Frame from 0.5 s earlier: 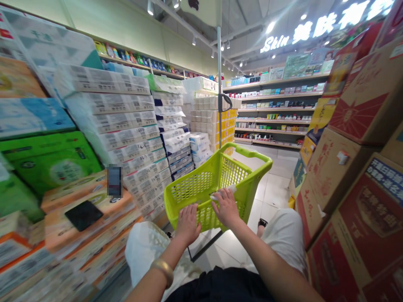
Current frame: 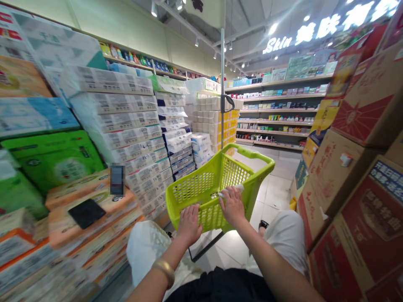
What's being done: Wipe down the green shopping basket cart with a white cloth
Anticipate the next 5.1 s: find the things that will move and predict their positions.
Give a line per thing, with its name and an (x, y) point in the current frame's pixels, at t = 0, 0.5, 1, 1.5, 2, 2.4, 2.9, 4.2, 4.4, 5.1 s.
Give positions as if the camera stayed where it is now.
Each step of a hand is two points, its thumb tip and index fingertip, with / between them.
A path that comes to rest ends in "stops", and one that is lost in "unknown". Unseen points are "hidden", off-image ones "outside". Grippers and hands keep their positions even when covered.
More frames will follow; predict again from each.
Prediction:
white cloth: (229, 190) (229, 190) (231, 189) (223, 193) (219, 195) (217, 196) (214, 198) (223, 194) (218, 197) (216, 198)
right hand: (219, 199)/(219, 194) (220, 198)/(219, 193) (221, 197)/(219, 193) (217, 201)/(215, 196) (213, 205)/(210, 199) (210, 206)/(208, 200) (207, 208)/(205, 202) (215, 202)/(213, 197) (209, 208)/(207, 201) (210, 209)/(207, 202)

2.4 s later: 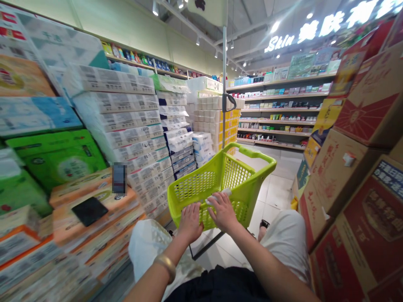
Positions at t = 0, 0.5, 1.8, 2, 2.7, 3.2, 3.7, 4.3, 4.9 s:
green shopping basket cart: (220, 188) (220, 187) (220, 187) (221, 187) (221, 188) (221, 191) (221, 195) (218, 197) (215, 198)
white cloth: (219, 195) (215, 197) (225, 193) (219, 196) (217, 197) (254, 177) (260, 181) (266, 179) (267, 179)
left hand: (199, 222)/(200, 205) (200, 222)/(201, 205) (200, 223)/(200, 205) (201, 223)/(201, 206) (201, 224)/(201, 206) (191, 218)/(195, 203) (197, 216)/(199, 197) (218, 220)/(221, 195) (213, 223)/(216, 198)
right hand: (211, 205)/(209, 199) (208, 207)/(206, 201) (217, 201)/(214, 196) (210, 207)/(208, 200) (211, 208)/(208, 201) (246, 182)/(244, 178) (244, 186)/(244, 183) (252, 184)/(250, 179) (251, 183)/(249, 180)

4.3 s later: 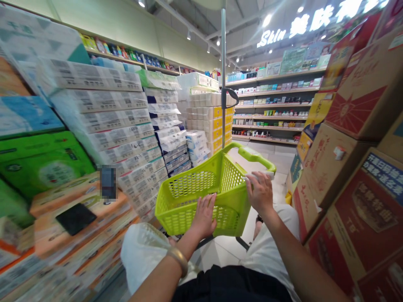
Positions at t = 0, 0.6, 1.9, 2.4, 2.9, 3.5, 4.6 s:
white cloth: (259, 176) (260, 176) (230, 190) (236, 188) stops
right hand: (246, 182)/(244, 177) (244, 181)/(243, 178) (220, 199)/(218, 193) (225, 196)/(223, 190) stops

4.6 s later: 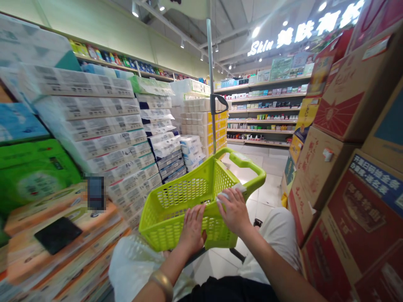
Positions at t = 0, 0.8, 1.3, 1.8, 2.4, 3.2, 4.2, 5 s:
white cloth: (231, 192) (235, 190) (225, 195) (222, 197) (228, 194) (243, 186) (246, 184) (222, 196)
right hand: (220, 202)/(218, 197) (224, 199)/(221, 195) (216, 204)/(213, 200) (212, 207)/(210, 202) (217, 203)/(215, 199) (230, 193)/(228, 188) (233, 190)/(231, 186) (213, 206)/(210, 202)

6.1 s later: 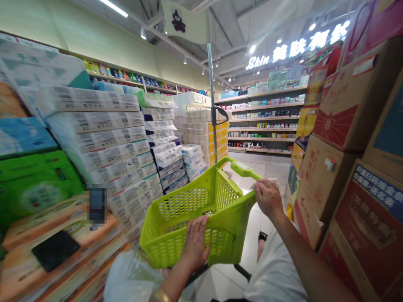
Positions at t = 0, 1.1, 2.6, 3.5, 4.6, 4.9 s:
green shopping basket cart: (203, 215) (211, 214) (213, 199) (210, 204) (200, 208) (201, 209)
white cloth: (267, 184) (267, 194) (235, 204) (240, 183) (209, 190) (202, 194)
left hand: (203, 244)/(207, 217) (203, 241)/(210, 213) (229, 217)/(230, 195) (208, 218)/(208, 221) (202, 204)/(200, 214) (200, 204)/(198, 211)
right hand: (255, 185)/(253, 187) (266, 194)/(260, 194) (241, 207)/(232, 203) (244, 187)/(238, 184) (207, 187)/(210, 193) (201, 189)/(204, 194)

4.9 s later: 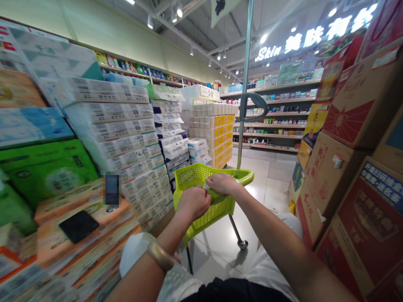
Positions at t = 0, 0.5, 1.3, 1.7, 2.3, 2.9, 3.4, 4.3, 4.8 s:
white cloth: (208, 185) (228, 177) (233, 181) (230, 185) (224, 182) (215, 179) (209, 180) (225, 179) (232, 180)
right hand: (207, 179)/(210, 185) (208, 182)/(208, 186) (233, 184)/(229, 177) (224, 191)/(219, 183) (224, 181)/(220, 178) (214, 179)/(213, 178) (210, 181)/(209, 179) (222, 178)/(221, 175) (230, 182)/(228, 176)

